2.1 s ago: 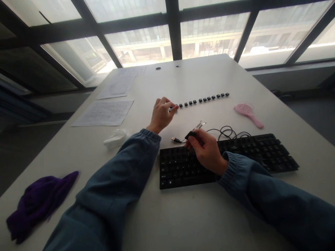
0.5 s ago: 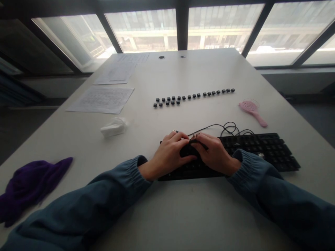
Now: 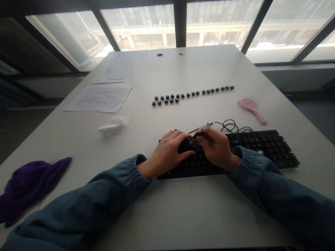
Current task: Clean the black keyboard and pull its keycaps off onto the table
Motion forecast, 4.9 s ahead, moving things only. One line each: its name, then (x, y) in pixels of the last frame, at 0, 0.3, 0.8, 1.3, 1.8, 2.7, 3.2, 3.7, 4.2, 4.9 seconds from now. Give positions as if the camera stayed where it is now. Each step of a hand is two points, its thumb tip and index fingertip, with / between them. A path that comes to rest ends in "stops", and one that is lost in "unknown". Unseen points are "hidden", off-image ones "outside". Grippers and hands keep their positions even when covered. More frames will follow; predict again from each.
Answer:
black keycap puller with wire ends: (200, 133) (199, 135) (200, 131) (203, 128) (201, 128) (200, 128) (210, 122) (206, 131) (201, 135) (197, 138)
black keycap: hidden hidden (190, 140) (173, 119) (181, 97) (180, 99) (183, 99) stops
left hand: (193, 153)/(192, 140) (191, 150)/(189, 144) (190, 145)/(192, 139) (181, 123)/(177, 118) (188, 101)/(182, 98) (186, 101)/(181, 99) (188, 88)/(188, 91) (195, 139)/(198, 140) (193, 141)/(193, 144) (191, 146)/(195, 143)
right hand: (198, 137)/(197, 139) (196, 139)/(196, 142) (197, 135)/(197, 138) (198, 130)/(201, 135) (197, 132)/(199, 135) (196, 133)/(198, 135) (205, 125)/(205, 127) (205, 134)/(202, 134) (201, 138)/(199, 143) (198, 141)/(199, 146)

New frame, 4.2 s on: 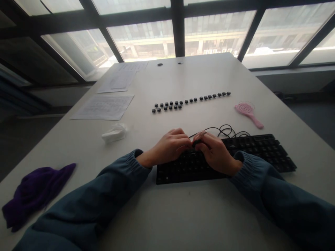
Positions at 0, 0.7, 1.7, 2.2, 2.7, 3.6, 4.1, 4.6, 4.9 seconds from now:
black keycap puller with wire ends: (197, 141) (193, 143) (200, 140) (200, 138) (205, 134) stops
black keycap: hidden hidden hidden hidden (193, 143) (196, 144) (181, 103) (184, 104) (184, 104)
left hand: (190, 147)/(190, 149) (188, 151)/(192, 148) (195, 153)/(194, 146) (193, 152)/(195, 147) (192, 148)/(195, 141) (195, 147)/(201, 145) (185, 105)/(185, 104) (186, 106)/(185, 106) (186, 105)/(185, 103)
right hand: (198, 143)/(196, 148) (195, 146)/(196, 151) (200, 143)/(199, 146) (200, 142)/(200, 143) (202, 138)/(203, 139) (203, 134)/(204, 134) (204, 133)/(205, 134) (202, 135)/(202, 136) (202, 135)/(203, 136)

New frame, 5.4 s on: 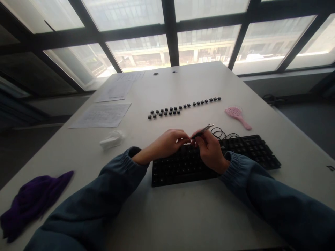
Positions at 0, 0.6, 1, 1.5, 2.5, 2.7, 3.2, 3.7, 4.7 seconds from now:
black keycap puller with wire ends: (200, 135) (197, 136) (194, 141) (191, 143) (192, 146) (192, 147) (198, 138) stops
left hand: (190, 139)/(191, 143) (189, 147)/(191, 148) (187, 147)/(188, 150) (187, 152)/(189, 152) (194, 158)/(191, 153) (194, 157)/(192, 153) (194, 155)/(192, 147) (192, 154)/(191, 147) (192, 151)/(194, 147)
right hand: (196, 138)/(194, 137) (196, 140)/(196, 141) (195, 143)/(194, 147) (193, 147)/(193, 149) (194, 148)/(191, 152) (193, 150)/(189, 153) (197, 142)/(198, 145) stops

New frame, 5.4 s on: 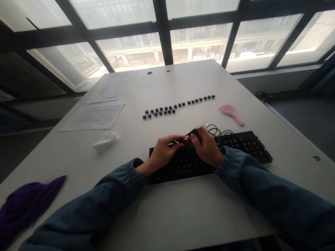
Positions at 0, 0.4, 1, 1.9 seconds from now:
black keycap puller with wire ends: (194, 132) (193, 134) (195, 132) (201, 133)
right hand: (191, 135)/(192, 135) (192, 137)/(190, 137) (192, 135)/(193, 134) (198, 135)/(197, 135)

